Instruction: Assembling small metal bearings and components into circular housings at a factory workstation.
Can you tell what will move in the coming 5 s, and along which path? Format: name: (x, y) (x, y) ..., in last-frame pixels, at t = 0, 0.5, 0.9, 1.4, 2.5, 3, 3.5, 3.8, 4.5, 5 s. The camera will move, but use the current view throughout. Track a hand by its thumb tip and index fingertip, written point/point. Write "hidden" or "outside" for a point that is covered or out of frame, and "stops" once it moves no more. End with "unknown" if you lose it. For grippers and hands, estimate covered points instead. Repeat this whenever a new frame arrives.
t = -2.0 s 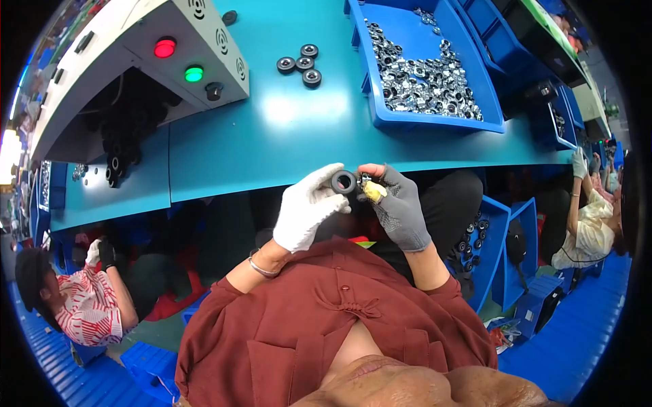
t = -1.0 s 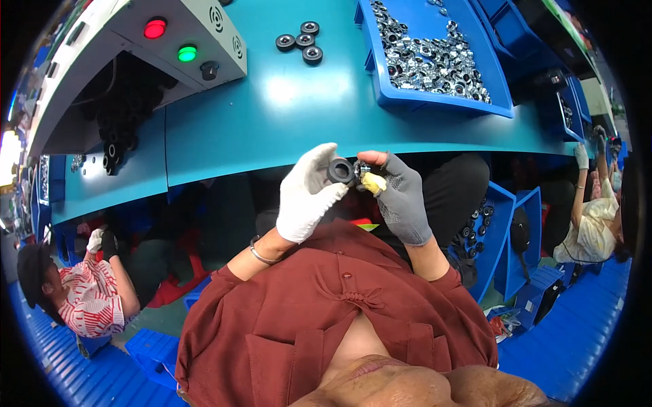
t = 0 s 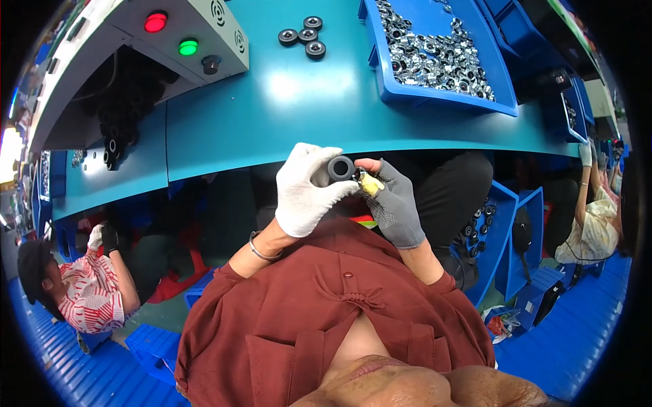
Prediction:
black rubber tire: (340, 169) (348, 170) (347, 168) (353, 169) (352, 171) (352, 174) (356, 175) (356, 176) (355, 176) (359, 171)
left hand: (353, 186)/(338, 152) (352, 187)/(346, 153) (344, 176)/(349, 158) (352, 175)/(359, 164) (356, 181)/(354, 169) (353, 183)/(355, 171) (350, 180)/(356, 172) (352, 179)/(354, 170) (352, 177)/(359, 171) (351, 172)/(357, 168)
right hand: (365, 179)/(356, 164) (366, 179)/(359, 160) (364, 184)/(363, 166) (372, 184)/(372, 153) (363, 187)/(361, 164) (365, 184)/(362, 163) (371, 182)/(360, 169) (362, 189)/(361, 165) (364, 191)/(364, 167) (377, 182)/(372, 162)

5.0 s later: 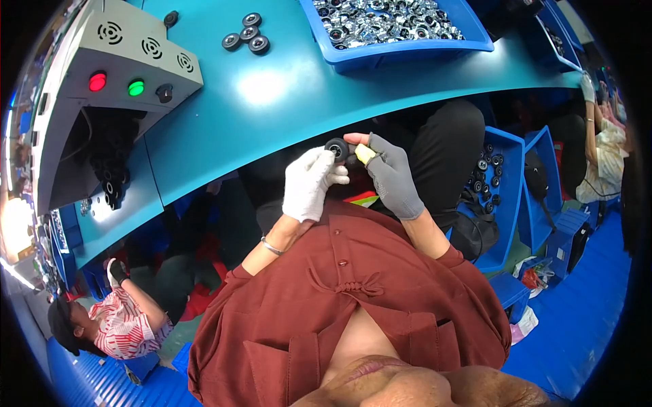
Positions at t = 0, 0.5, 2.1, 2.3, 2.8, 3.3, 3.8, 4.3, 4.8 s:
black rubber tire: (336, 151) (340, 158) (343, 167) (343, 165) (341, 155) (339, 156) (335, 156) (336, 157) (281, 71)
chrome wheel hub: (335, 152) (338, 159) (344, 168) (344, 166) (339, 158) (335, 158) (331, 159) (331, 161) hidden
left hand: (328, 153)/(336, 148) (331, 157)/(338, 150) (326, 158)/(346, 159) (330, 161)/(349, 158) (336, 163)/(337, 150) (339, 164)/(342, 155) (329, 157)/(342, 160) (324, 157)/(339, 161) (249, 154)/(258, 146)
right hand: (357, 158)/(347, 138) (353, 166)/(345, 145) (349, 175)/(342, 153) (347, 177)/(339, 151) (355, 162)/(344, 140) (353, 161)/(342, 153) (348, 171)/(338, 144) (347, 168)/(337, 145) (292, 78)/(288, 59)

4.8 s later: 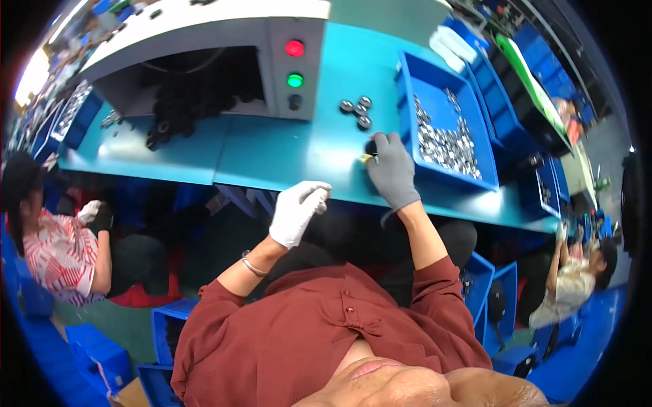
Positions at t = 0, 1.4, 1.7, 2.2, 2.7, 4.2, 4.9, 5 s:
black rubber tire: (371, 149) (377, 121) stops
black rubber tire: hidden (311, 158) (359, 187) (367, 202) (376, 205) (378, 203) (378, 211) (378, 211)
chrome wheel hub: hidden hidden hidden hidden (420, 194) (406, 211) (399, 217) (398, 217)
left hand: (320, 190)/(326, 189) (307, 164)/(309, 148) (354, 198)/(355, 174) (368, 214)/(367, 190) (377, 215)/(375, 191) (375, 210)/(381, 196) (376, 217)/(378, 197) (376, 218)/(377, 197)
right hand: (371, 157)/(375, 144) (429, 120)/(426, 114) (422, 121)/(424, 120) (435, 117)/(432, 110) (425, 201)/(421, 185) (412, 217)/(408, 203) (405, 222)/(400, 211) (404, 223)/(399, 211)

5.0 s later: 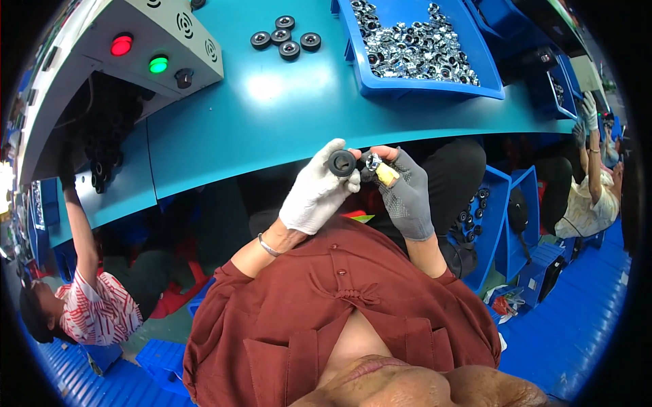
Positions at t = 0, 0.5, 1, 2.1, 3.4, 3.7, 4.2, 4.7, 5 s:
chrome wheel hub: (373, 161) (370, 163) (369, 169) (345, 175) (356, 160) (356, 163) (353, 166) hidden hidden
left hand: (337, 178)/(340, 140) (340, 179)/(340, 143) (344, 187)/(341, 151) (338, 175)/(343, 168) (347, 157)/(354, 151) (339, 160)/(349, 159) (342, 161)/(351, 156) (345, 176)/(345, 170) (344, 175)/(343, 166)
right hand: (382, 167)/(373, 152) (381, 169)/(371, 155) (377, 176)/(368, 160) (363, 186)/(355, 163) (367, 171)/(365, 144) (366, 171)/(362, 152) (361, 176)/(359, 153) (356, 181)/(352, 161) (357, 182)/(357, 164)

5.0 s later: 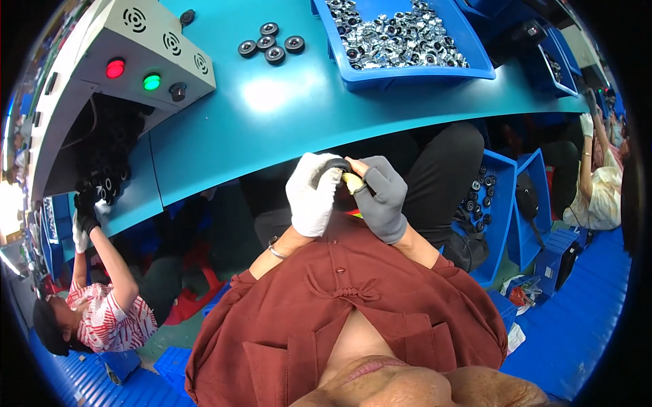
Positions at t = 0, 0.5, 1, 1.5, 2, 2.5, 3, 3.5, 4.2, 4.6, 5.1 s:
black rubber tire: (337, 165) (341, 164) (342, 167) (337, 168) (340, 166) (344, 169) (351, 171) (349, 177) (346, 169) (342, 168) (352, 173)
left hand: (339, 171)/(337, 163) (347, 173)/(342, 164) (346, 177)/(342, 165) (340, 175)/(339, 165) (342, 175)/(340, 163) (336, 174)/(340, 173) (342, 174)/(351, 172) (339, 173)/(351, 172) (337, 169)/(350, 163) (342, 174)/(339, 168) (333, 161)/(354, 164)

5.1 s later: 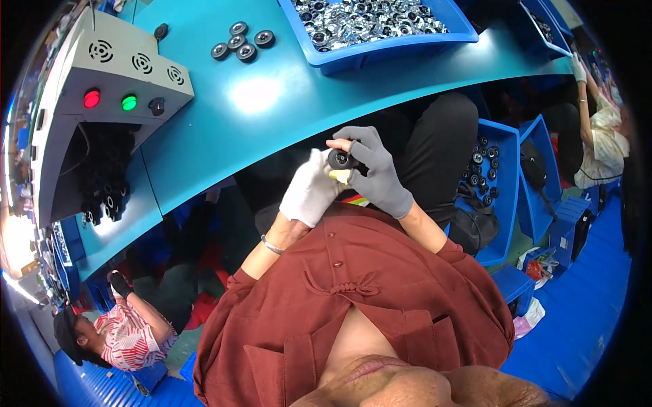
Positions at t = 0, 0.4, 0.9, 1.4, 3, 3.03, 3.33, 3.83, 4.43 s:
left hand: (318, 149)/(342, 149) (325, 160)/(348, 156) (326, 158)/(339, 146) (335, 162)/(330, 139) (328, 162)/(329, 149) (328, 162)/(328, 149) (322, 158)/(337, 150) stops
right hand: (343, 170)/(333, 142) (341, 180)/(332, 155) (344, 170)/(343, 132) (348, 165)/(343, 143) (347, 160)/(340, 148) (347, 160)/(340, 148) (341, 169)/(338, 148) (342, 171)/(340, 149) (347, 170)/(343, 152)

